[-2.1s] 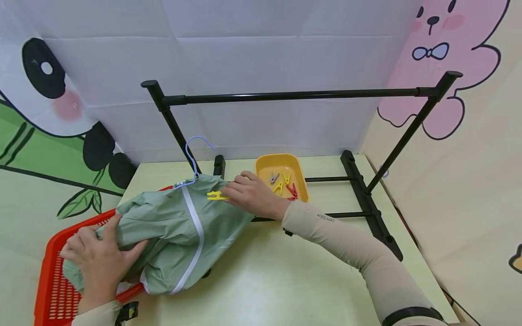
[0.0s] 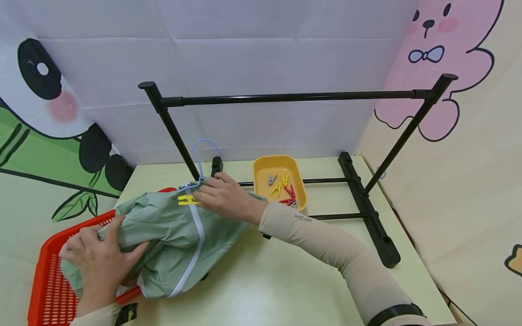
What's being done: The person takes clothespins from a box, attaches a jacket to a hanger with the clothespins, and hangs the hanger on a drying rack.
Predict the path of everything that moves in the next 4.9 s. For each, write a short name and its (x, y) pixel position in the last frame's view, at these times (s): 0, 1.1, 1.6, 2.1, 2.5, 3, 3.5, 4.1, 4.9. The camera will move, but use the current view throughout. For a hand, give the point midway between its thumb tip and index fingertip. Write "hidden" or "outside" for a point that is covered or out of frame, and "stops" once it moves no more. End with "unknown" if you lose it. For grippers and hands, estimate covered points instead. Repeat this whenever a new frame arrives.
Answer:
light blue hanger: (201, 178) (207, 174) (208, 171) (209, 169) (208, 164) (208, 165) (208, 171) (208, 177) (207, 177)
right hand: (190, 198) (187, 195) (188, 194) (187, 193) (184, 191) (184, 195) (188, 195) (199, 192) (223, 182)

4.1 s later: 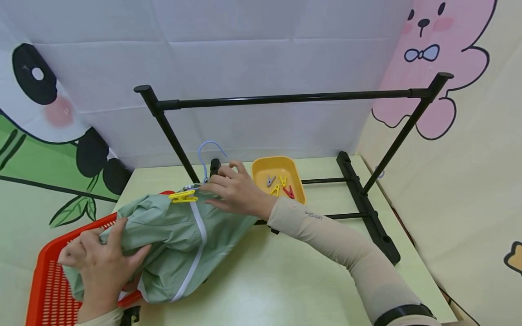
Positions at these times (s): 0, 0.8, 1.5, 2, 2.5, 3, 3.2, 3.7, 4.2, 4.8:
right hand: (197, 195) (221, 184) (235, 181) (243, 179) (250, 175) (257, 173) (258, 174) (260, 176) (261, 178) (263, 182)

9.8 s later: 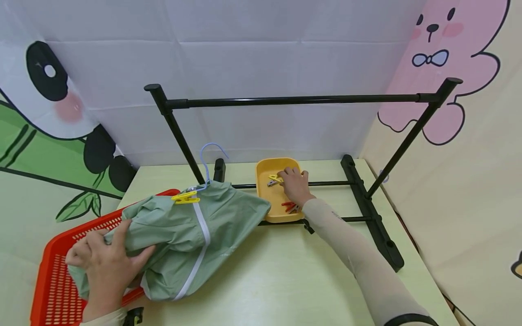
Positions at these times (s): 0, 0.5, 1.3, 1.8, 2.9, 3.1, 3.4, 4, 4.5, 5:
yellow clothespin: (276, 178) (274, 178) (269, 179) (264, 181) (253, 188) (253, 189) (252, 191) (248, 194) stops
right hand: (272, 180) (271, 179) (266, 180) (262, 180) (252, 187) (251, 188) (251, 190) (247, 192) stops

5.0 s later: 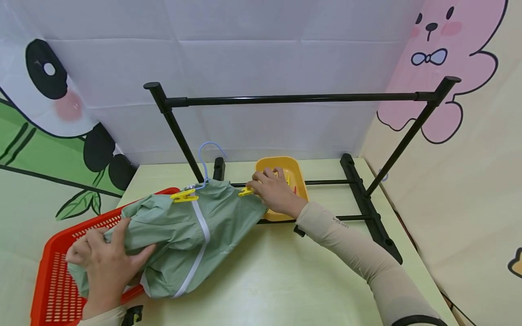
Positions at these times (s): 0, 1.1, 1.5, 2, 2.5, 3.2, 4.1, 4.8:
light blue hanger: (206, 178) (202, 179) (201, 179) (196, 179) (195, 180) (193, 179) (193, 180) (195, 183)
yellow clothespin: (184, 197) (180, 197) (178, 197) (173, 196) (172, 196) (168, 194) (169, 195) (172, 198)
left hand: (134, 230) (131, 231) (129, 233) stops
right hand: (243, 190) (242, 189) (240, 189) (235, 193) (234, 197) (232, 204) (229, 210) (231, 213)

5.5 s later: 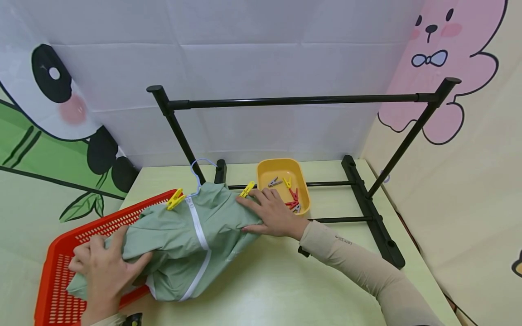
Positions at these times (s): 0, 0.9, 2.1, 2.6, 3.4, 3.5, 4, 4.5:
green jacket with white zipper: (178, 238) (183, 233) (192, 226) (198, 220) (208, 211) (209, 210) (212, 208) (214, 209)
light blue hanger: (200, 186) (207, 177) (218, 166) (226, 159) (241, 150) (242, 150) (246, 147) (247, 148)
yellow clothespin: (176, 200) (183, 189) (193, 175) (201, 166) (218, 152) (219, 151) (223, 148) (224, 148)
yellow clothespin: (247, 189) (256, 186) (265, 180) (272, 176) (283, 172) stops
left hand: (131, 236) (124, 228) (130, 233) (134, 234) (155, 237) (158, 236) (175, 235) (184, 235)
right hand: (233, 214) (240, 208) (250, 199) (254, 193) (262, 187) stops

